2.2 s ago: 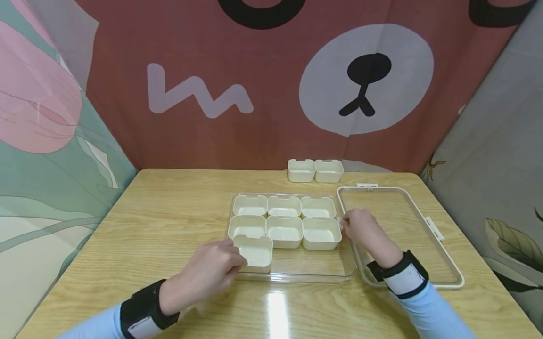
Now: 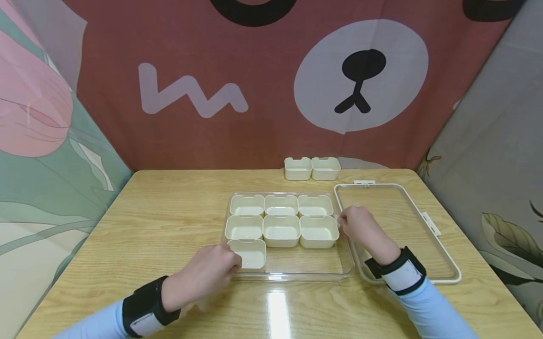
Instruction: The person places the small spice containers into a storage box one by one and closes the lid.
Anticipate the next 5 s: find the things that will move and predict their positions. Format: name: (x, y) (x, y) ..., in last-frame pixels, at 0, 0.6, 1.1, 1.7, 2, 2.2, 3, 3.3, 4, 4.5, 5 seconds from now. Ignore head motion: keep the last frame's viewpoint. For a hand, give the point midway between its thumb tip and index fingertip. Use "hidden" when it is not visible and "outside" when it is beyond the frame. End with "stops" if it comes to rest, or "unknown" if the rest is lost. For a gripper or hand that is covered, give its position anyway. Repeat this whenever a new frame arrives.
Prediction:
left hand: (238, 271) (233, 272) (230, 272) (234, 271) (235, 270) (235, 271) (233, 269) (234, 270) (234, 269) (239, 254) (254, 228)

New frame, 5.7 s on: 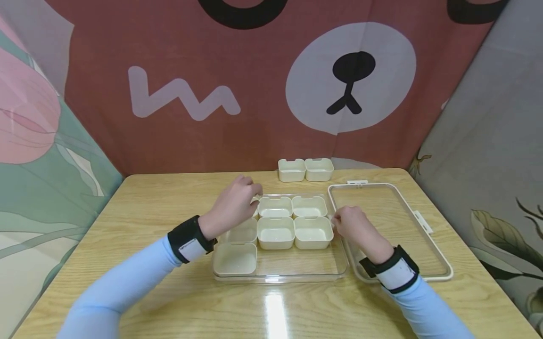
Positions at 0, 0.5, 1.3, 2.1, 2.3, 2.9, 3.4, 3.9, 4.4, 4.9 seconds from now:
left hand: (260, 200) (270, 185) (284, 170) (288, 166) (287, 166) (287, 167) (290, 168) stops

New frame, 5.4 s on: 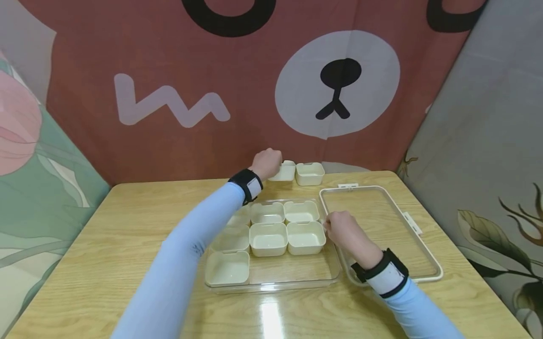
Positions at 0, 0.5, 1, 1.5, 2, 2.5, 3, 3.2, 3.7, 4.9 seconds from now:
small cream spice container: (284, 171) (282, 169) (287, 174) (287, 181) (281, 186) (273, 193) (271, 212) (269, 214) (269, 232) (273, 255)
left hand: (280, 167) (272, 166) (278, 177) (278, 186) (270, 195) (259, 206) (256, 223) (254, 227) (252, 243) (257, 269)

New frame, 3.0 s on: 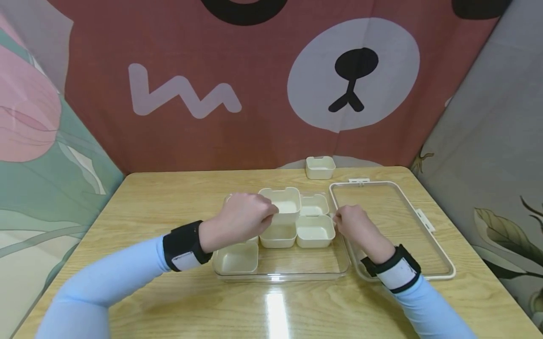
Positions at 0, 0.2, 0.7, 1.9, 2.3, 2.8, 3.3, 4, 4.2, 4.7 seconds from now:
small cream spice container: (281, 205) (279, 207) (279, 225) (283, 248) (283, 252) (283, 254) stops
left hand: (266, 216) (264, 220) (262, 236) (266, 261) (268, 266) (268, 267) (268, 268) stops

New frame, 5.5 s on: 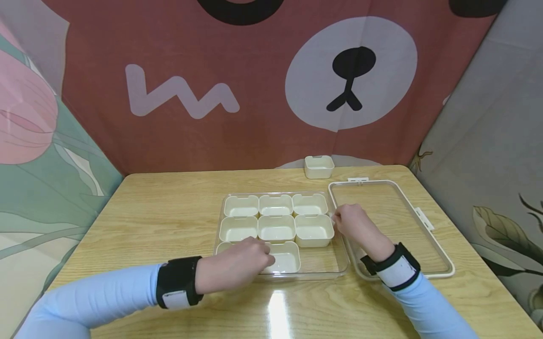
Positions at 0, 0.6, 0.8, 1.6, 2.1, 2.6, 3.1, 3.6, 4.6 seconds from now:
left hand: (262, 265) (263, 265) (263, 265) (273, 254) (290, 227) (302, 198) (308, 178) (310, 168) (310, 165)

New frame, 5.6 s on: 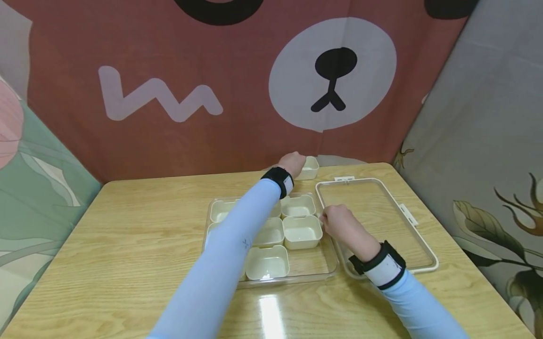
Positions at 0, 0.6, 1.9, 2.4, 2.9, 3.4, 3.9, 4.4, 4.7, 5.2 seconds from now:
small cream spice container: (307, 169) (305, 169) (301, 172) (301, 176) (298, 186) (299, 200) (300, 217) (304, 233) (306, 242) (310, 254)
left hand: (302, 165) (300, 165) (292, 173) (291, 179) (285, 189) (280, 204) (279, 220) (283, 236) (285, 245) (287, 258)

